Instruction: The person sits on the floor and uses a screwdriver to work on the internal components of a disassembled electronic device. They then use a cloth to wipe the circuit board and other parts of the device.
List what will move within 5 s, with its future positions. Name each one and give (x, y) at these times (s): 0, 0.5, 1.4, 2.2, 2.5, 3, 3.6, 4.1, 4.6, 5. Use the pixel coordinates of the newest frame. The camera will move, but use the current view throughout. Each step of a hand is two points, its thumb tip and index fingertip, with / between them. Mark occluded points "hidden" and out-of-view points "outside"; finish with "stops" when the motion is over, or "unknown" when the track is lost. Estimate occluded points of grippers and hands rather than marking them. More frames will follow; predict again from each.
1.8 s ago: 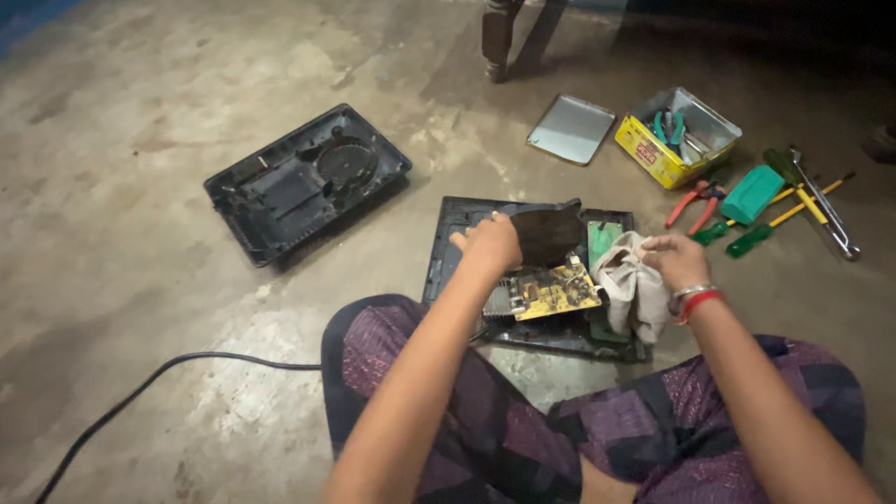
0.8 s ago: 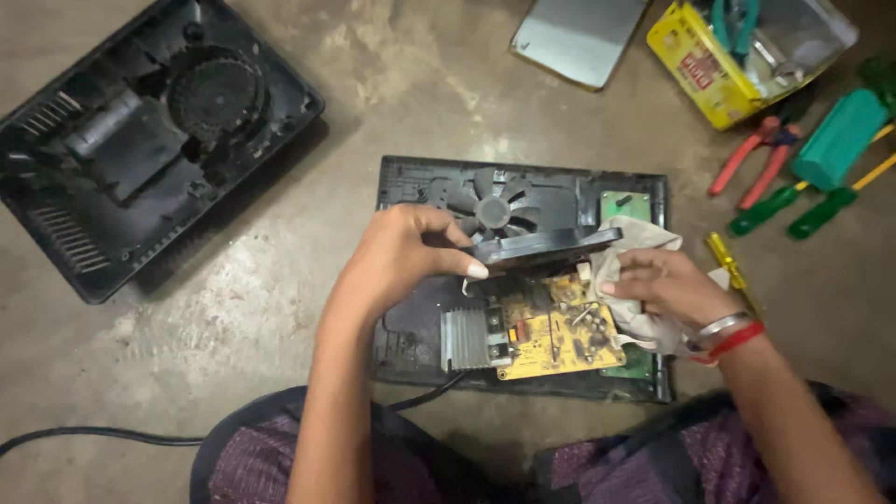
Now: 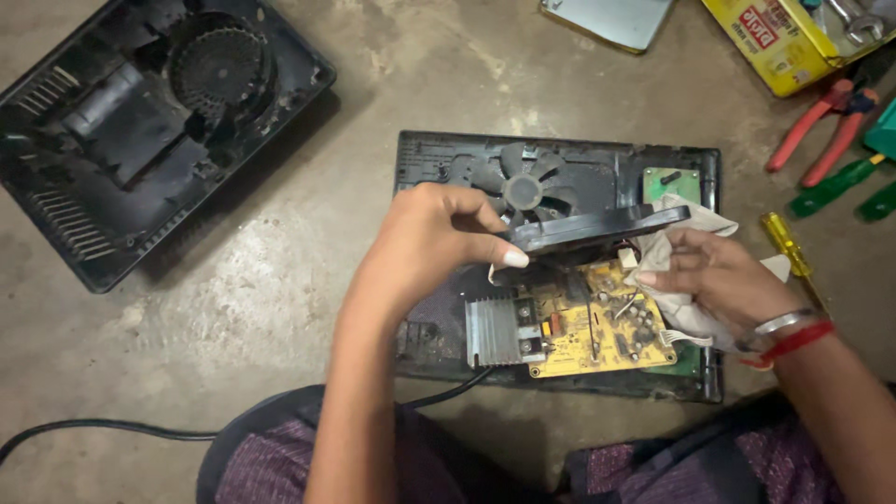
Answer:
off-white cloth: (678, 273) (687, 262) (730, 248) (751, 224) (675, 224) (636, 249) (637, 256) (774, 235) (818, 250) (648, 257)
dark round induction coil plate: (595, 232) (593, 231) (589, 227) (577, 228) (564, 224) (561, 211) (562, 215) (571, 224) (570, 223) (555, 236)
left hand: (515, 261)/(495, 233) (524, 246)/(501, 219) (522, 229)/(511, 200) (507, 221)/(502, 192) (502, 219)/(495, 191) (495, 220)/(500, 195) (497, 227)/(499, 201) (493, 218)/(496, 191) (497, 215)/(494, 187) (515, 217)/(507, 192)
right hand: (654, 273)/(660, 246) (657, 267)/(660, 248) (781, 213)/(799, 207) (800, 219)/(827, 191) (657, 219)/(685, 199) (611, 211)/(628, 164) (626, 203)/(614, 162) (862, 205)/(831, 158) outside (622, 220)/(636, 192)

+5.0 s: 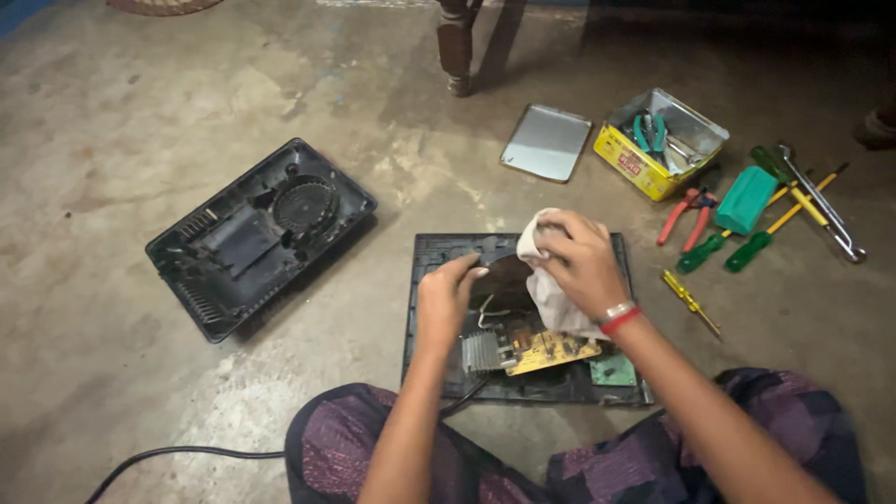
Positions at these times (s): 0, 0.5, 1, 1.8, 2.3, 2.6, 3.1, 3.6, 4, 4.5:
off-white cloth: (556, 280) (546, 273) (551, 267) (540, 286) (569, 300) (622, 303) (599, 367) (567, 417) (481, 335) (465, 368)
dark round induction coil plate: (507, 280) (495, 282) (485, 279) (496, 273) (509, 277) (516, 275) (523, 274) (519, 277) (531, 272) (527, 271)
left hand: (480, 269)/(475, 255) (469, 267)/(471, 250) (462, 275)/(474, 249) (465, 277)/(476, 250) (465, 277)/(479, 251) (472, 270)/(472, 251) (473, 272)/(470, 261) (460, 282)/(459, 275) (457, 287)/(460, 274) (449, 298)/(462, 279)
right hand: (539, 261)/(540, 242) (529, 271)/(521, 258) (507, 269)/(508, 258) (516, 265)/(517, 260) (540, 291)/(539, 288) (681, 283)/(666, 268) (663, 330)/(625, 315) (576, 351)/(569, 333) (491, 297)/(511, 283) (483, 301)/(476, 292)

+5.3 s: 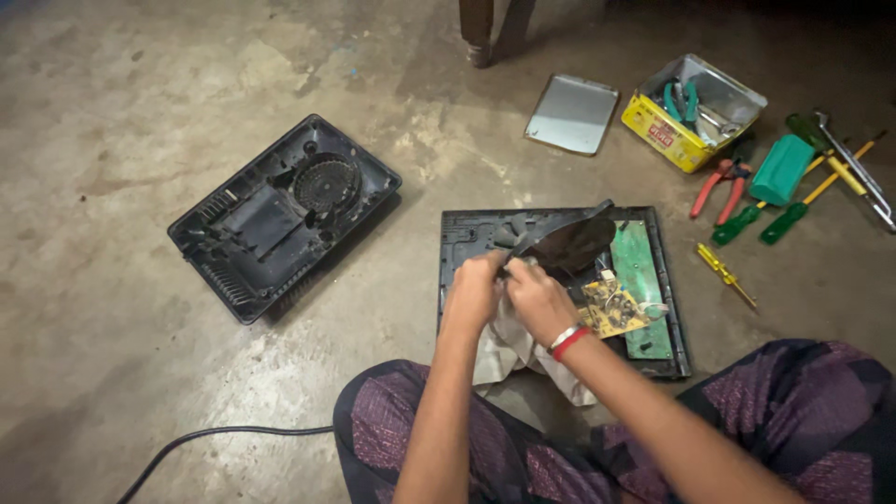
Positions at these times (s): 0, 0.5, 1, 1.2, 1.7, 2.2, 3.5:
off-white cloth: (511, 347) (589, 365) (527, 371) (554, 384) (582, 377) (554, 359) (373, 315)
dark round induction coil plate: (564, 242) (560, 252) (556, 253) (557, 253) (549, 258) (557, 250) (557, 250)
left hand: (495, 278)/(503, 259) (487, 274)/(492, 261) (496, 269)/(493, 266) (497, 266)/(492, 263) (482, 266)/(484, 265) (466, 282)/(469, 257) (396, 264)/(406, 246)
right hand: (515, 291)/(519, 292) (627, 325)/(606, 302) (540, 336)/(517, 316) (568, 348)/(543, 330) (610, 341)/(586, 318) (569, 323)/(546, 301) (702, 274)/(719, 265)

